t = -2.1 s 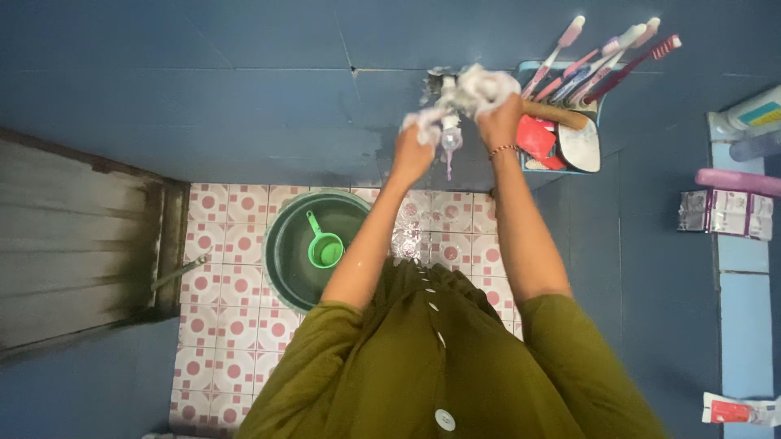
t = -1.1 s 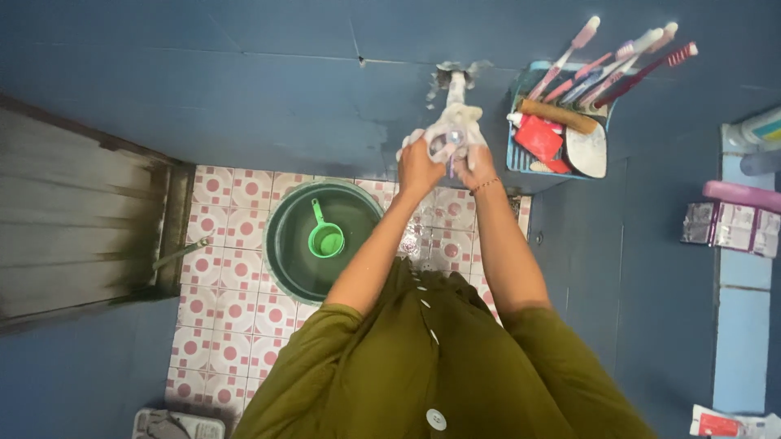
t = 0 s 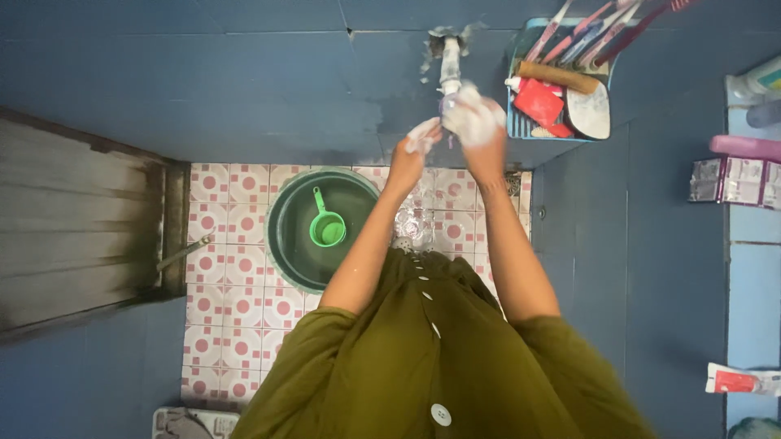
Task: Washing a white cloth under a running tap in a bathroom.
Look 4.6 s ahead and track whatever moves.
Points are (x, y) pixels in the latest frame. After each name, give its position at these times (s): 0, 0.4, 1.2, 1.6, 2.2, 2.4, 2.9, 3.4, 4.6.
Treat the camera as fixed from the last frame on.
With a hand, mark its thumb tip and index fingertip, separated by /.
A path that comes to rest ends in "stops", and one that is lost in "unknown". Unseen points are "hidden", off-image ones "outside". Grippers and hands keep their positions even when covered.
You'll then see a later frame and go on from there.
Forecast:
soapy white cloth: (466, 112) (463, 92) (463, 128) (452, 80) (460, 102) (454, 120) (459, 83) (452, 102) (462, 129)
left hand: (427, 139)/(436, 120) (418, 136)/(421, 115) (415, 145)/(423, 127) (411, 136)/(421, 123) (415, 135)/(411, 118) (416, 137)/(414, 118) (418, 140)/(420, 123) (410, 126)/(419, 121) (415, 143)/(425, 128)
right hand: (459, 120)/(459, 104) (433, 101)/(434, 101) (446, 135)/(461, 122) (427, 98)/(435, 102) (453, 117)/(458, 121) (447, 132)/(458, 130) (437, 100)/(440, 101) (432, 134)/(443, 132) (465, 132)/(470, 116)

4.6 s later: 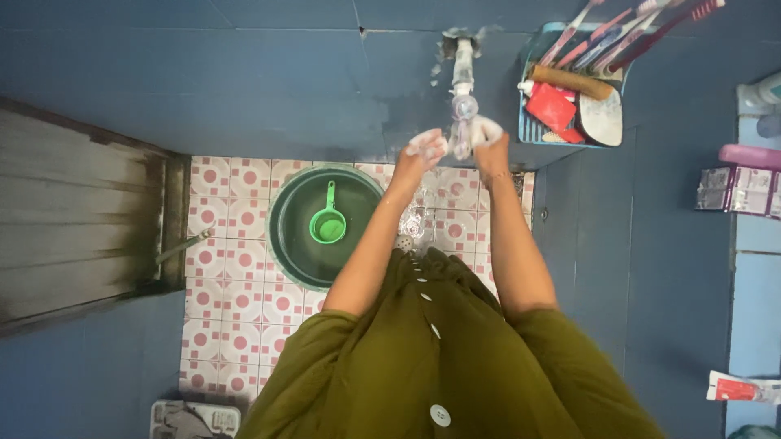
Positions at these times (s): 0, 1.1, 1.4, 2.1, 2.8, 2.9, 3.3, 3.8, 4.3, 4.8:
soapy white cloth: (476, 132) (452, 115) (447, 121) (433, 67) (462, 66) (462, 62) (457, 86) (438, 74) (462, 50) (456, 57)
left hand: (429, 145)/(439, 130) (451, 111)/(455, 108) (446, 125)/(443, 113) (427, 73)/(422, 66) (462, 67)/(448, 60) (461, 61)/(440, 53) (455, 84)/(454, 73) (438, 77)/(433, 63) (449, 46)/(439, 31) (441, 108)/(444, 80)
right hand: (479, 134)/(484, 119) (476, 172)/(483, 151) (479, 169)/(484, 153) (487, 174)/(486, 163) (484, 179)/(480, 170) (483, 177)/(479, 168) (476, 177)/(472, 170) (478, 180)/(473, 174) (455, 76)/(469, 42) (465, 67)/(466, 51)

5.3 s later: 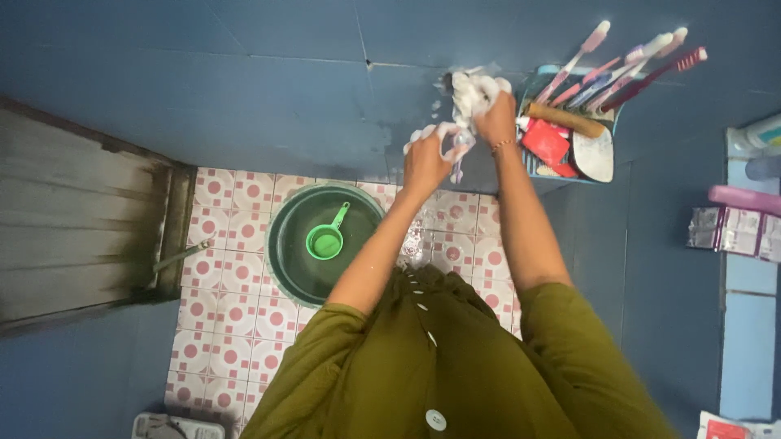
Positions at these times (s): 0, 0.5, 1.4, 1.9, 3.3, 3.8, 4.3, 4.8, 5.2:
soapy white cloth: (470, 93) (473, 100) (483, 141) (470, 84) (487, 182) (450, 181) (462, 160) (464, 152) (468, 109)
left hand: (465, 145)/(458, 127) (468, 142)/(460, 129) (466, 140)/(459, 130) (470, 141)/(461, 128) (454, 183)/(465, 166) (444, 173)/(447, 169) (468, 142)/(473, 140) (471, 136)/(470, 134) (472, 110)/(465, 109)
right hand: (473, 105)/(471, 85) (484, 107)/(485, 92) (488, 128)/(480, 128) (464, 102)/(464, 94) (492, 169)/(488, 160) (447, 206)/(449, 183) (495, 222)/(498, 200) (505, 222)/(504, 206) (512, 221)/(509, 206)

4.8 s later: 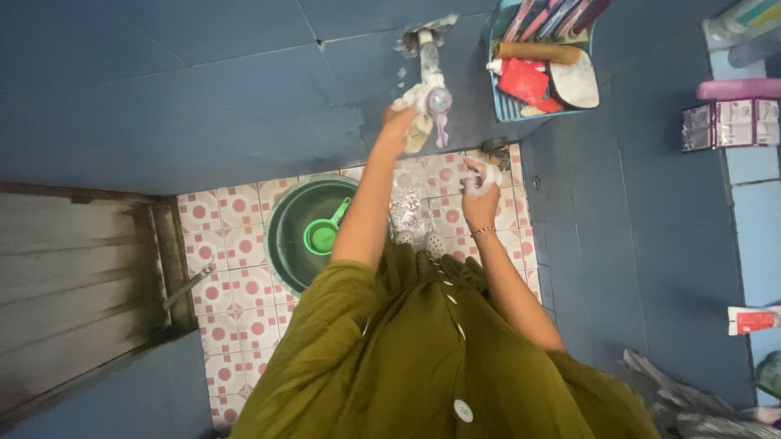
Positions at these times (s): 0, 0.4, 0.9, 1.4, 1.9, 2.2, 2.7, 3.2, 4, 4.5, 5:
soapy white cloth: (416, 118) (406, 73) (401, 92) (406, 84) (398, 63) (402, 53) (455, 38) (428, 57) (423, 58) (425, 75) (427, 88)
left hand: (418, 100)/(418, 99) (409, 73)/(403, 74) (408, 81)/(410, 76) (405, 73)/(407, 70) (394, 68)/(386, 68) (403, 67)/(393, 73) (418, 86)/(413, 58) (422, 95)/(416, 77) (421, 93)/(415, 78) (421, 95)/(415, 76) (422, 97)/(413, 83)
right hand: (470, 177)/(465, 161) (476, 174)/(470, 160) (478, 174)/(475, 160) (474, 172)/(467, 162) (475, 169)/(467, 160) (462, 119)/(461, 103) (454, 35)/(464, 11) (425, 56)/(424, 39) (435, 53)/(432, 51) (423, 54)/(414, 62) (425, 75)/(414, 78)

